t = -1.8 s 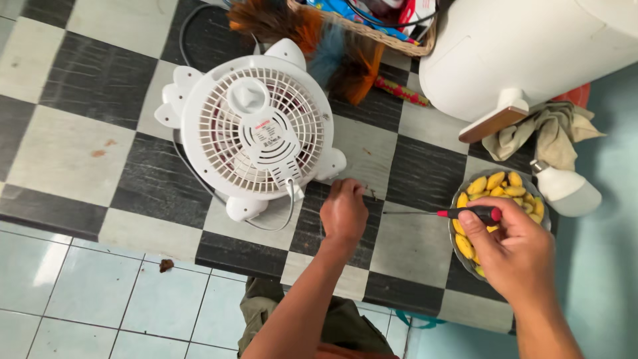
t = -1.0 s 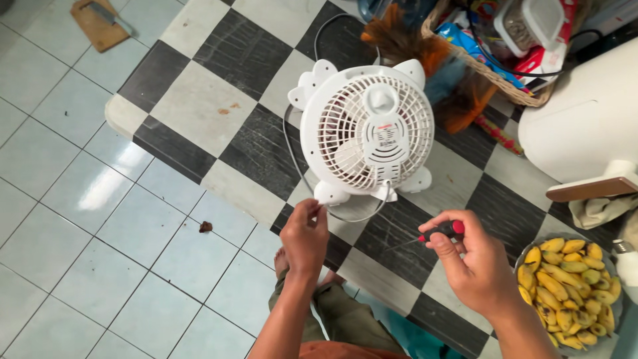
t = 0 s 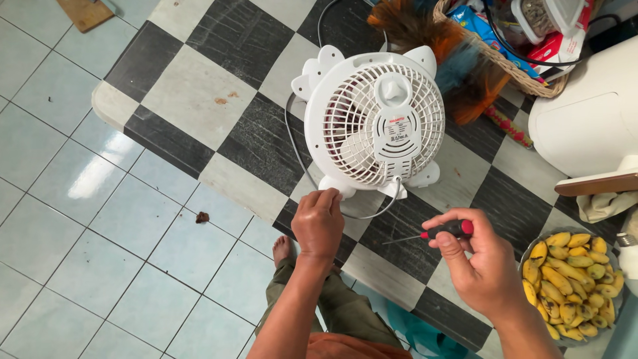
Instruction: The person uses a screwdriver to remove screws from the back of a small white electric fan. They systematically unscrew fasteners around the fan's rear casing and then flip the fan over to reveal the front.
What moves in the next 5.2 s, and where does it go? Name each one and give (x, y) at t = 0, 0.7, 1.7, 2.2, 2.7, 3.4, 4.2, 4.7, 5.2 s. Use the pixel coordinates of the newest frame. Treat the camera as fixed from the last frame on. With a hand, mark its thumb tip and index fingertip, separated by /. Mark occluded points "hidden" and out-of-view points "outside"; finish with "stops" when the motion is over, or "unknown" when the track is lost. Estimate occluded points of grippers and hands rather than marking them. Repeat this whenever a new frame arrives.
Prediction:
red and black screwdriver: (435, 233) (436, 238) (395, 232) (396, 230) (395, 228) (378, 216) (353, 203) (360, 200) (359, 203)
left hand: (337, 194)/(335, 194) (333, 200)/(322, 187) (344, 200)/(321, 178) (341, 198)/(323, 178) (338, 194)/(322, 180) (335, 195)/(322, 181) (335, 195)/(322, 180) (345, 195)/(344, 187) (342, 196)/(346, 188)
right hand: (439, 234)/(441, 220) (444, 240)/(447, 223) (405, 245)/(404, 232) (406, 243)/(406, 230) (404, 242)/(405, 229) (384, 236)/(392, 214) (354, 224)/(357, 190) (355, 226)/(358, 191) (363, 230)/(354, 202)

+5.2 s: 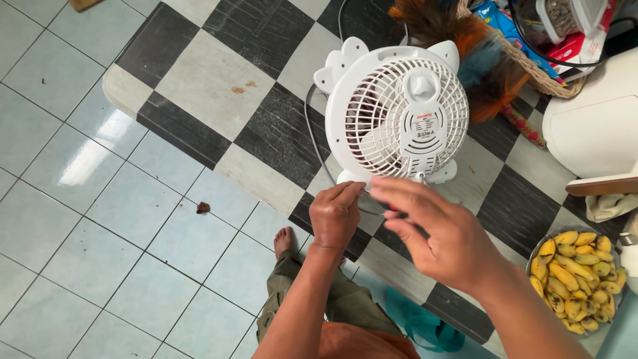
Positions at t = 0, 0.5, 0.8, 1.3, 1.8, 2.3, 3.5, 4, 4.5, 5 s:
small white electric fan: (396, 118) (396, 118) (396, 118) (396, 118) (396, 118) (396, 118) (396, 118) (398, 116) (383, 106) (380, 105)
red and black screwdriver: (379, 199) (383, 203) (385, 205) (394, 202) (396, 205) (391, 205) (393, 209) (389, 210) (409, 206) (418, 207)
left hand: (356, 191)/(361, 183) (359, 190)/(361, 185) (366, 197)/(361, 185) (331, 189)/(328, 180) (349, 194)/(336, 177) (347, 193)/(335, 177) (345, 198)/(339, 169) (343, 130)/(353, 134) (333, 131)/(339, 134) (335, 133)/(336, 135)
right hand: (390, 227)/(383, 198) (395, 228)/(387, 199) (378, 227)/(386, 196) (397, 220)/(412, 194) (403, 223)/(421, 207) (391, 223)/(426, 216) (394, 228)/(416, 219) (395, 231)/(414, 226) (425, 225)/(429, 210) (443, 230)/(460, 202)

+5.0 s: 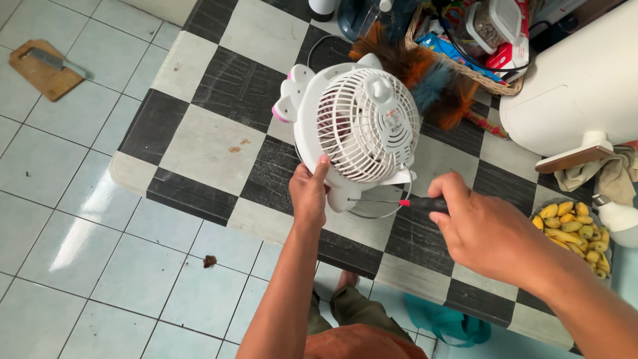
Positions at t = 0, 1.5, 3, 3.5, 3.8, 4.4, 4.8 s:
small white electric fan: (357, 127) (351, 131) (350, 132) (351, 131) (347, 131) stops
red and black screwdriver: (408, 203) (394, 196) (390, 196) (385, 211) (388, 213) (393, 209) (390, 214)
left hand: (324, 158)/(324, 160) (322, 165)/(325, 165) (319, 168)/(323, 166) (319, 170)/(322, 168) (319, 170)/(321, 169) (317, 172)/(320, 170) (315, 173)/(319, 170)
right hand: (433, 218)/(441, 192) (408, 204)/(417, 179) (410, 207)/(409, 184) (413, 223)/(396, 201) (387, 245)/(392, 196) (401, 226)/(408, 205) (389, 229)/(424, 231)

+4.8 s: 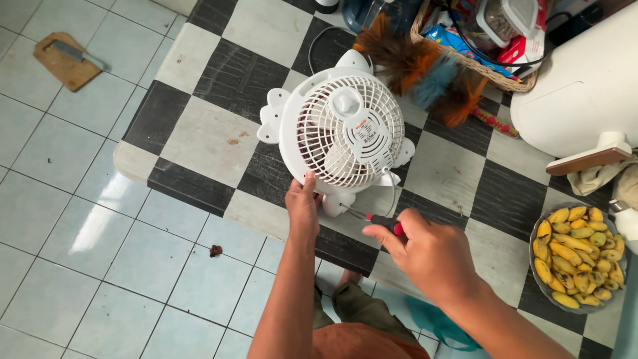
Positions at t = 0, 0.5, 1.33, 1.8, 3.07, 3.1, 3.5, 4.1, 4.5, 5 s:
small white electric fan: (341, 132) (337, 131) (353, 124) (353, 124) (353, 124) (353, 124) (352, 122) (355, 121) stops
red and black screwdriver: (375, 219) (498, 207) (531, 275) (514, 237) (438, 177) (436, 175) (415, 161) (422, 155) (424, 161) (505, 154)
left hand: (309, 173)/(315, 169) (321, 188)/(308, 179) (446, 206)/(447, 200) (450, 204)/(449, 202) (404, 184)/(400, 178) (400, 183)/(396, 176) (389, 173)/(386, 176) (391, 176)/(385, 178) (383, 182)/(383, 185) (383, 178)/(381, 182)
right hand: (373, 235)/(408, 239) (538, 207)/(536, 200) (529, 218)/(515, 226) (489, 222)/(487, 226) (427, 173)/(427, 170) (425, 171)/(425, 169) (404, 157)/(407, 154) (408, 154)/(413, 154) (411, 163)/(411, 161) (507, 159)/(509, 146)

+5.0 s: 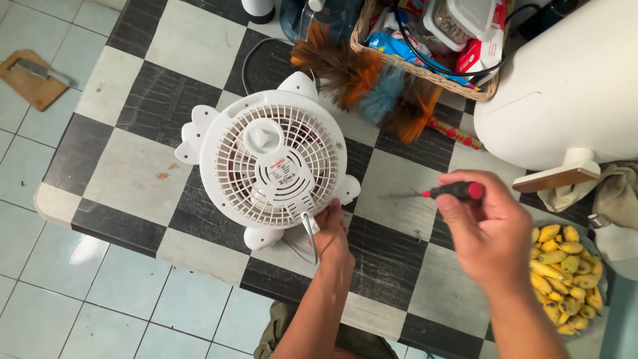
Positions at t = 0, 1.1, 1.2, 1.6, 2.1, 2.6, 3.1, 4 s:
red and black screwdriver: (439, 192) (393, 202) (395, 197) (394, 202) (396, 205) stops
left hand: (337, 201)/(337, 204) (336, 203)/(337, 208) (354, 215)/(357, 210) (384, 203)/(393, 190) (382, 200)/(388, 199) (379, 199)/(386, 197) stops
right hand: (440, 198)/(445, 181) (391, 206)/(404, 192) (397, 202)/(410, 189) (399, 212)/(424, 204) (416, 219)/(426, 199) (422, 225)/(437, 197) (425, 229)/(432, 201) (423, 223)/(435, 211)

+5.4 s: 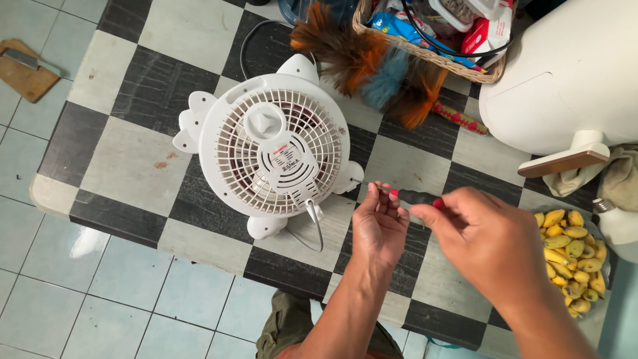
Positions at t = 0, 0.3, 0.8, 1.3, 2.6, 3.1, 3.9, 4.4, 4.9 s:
red and black screwdriver: (399, 194) (397, 192) (399, 179) (401, 187) stops
left hand: (370, 182)/(378, 185) (369, 182)/(377, 185) (343, 200)/(344, 195) (399, 194)/(399, 177) (394, 180)/(406, 176) (383, 195)/(391, 188) (371, 197)/(383, 193) (389, 185)/(395, 182) (382, 184)/(391, 184)
right hand: (420, 212)/(437, 195) (422, 214)/(428, 184) (419, 199)/(425, 167) (405, 183)/(441, 212) (421, 203)/(420, 181) (428, 203)/(420, 182) (407, 179)/(455, 208) (423, 212)/(427, 184) (426, 204)/(441, 194)

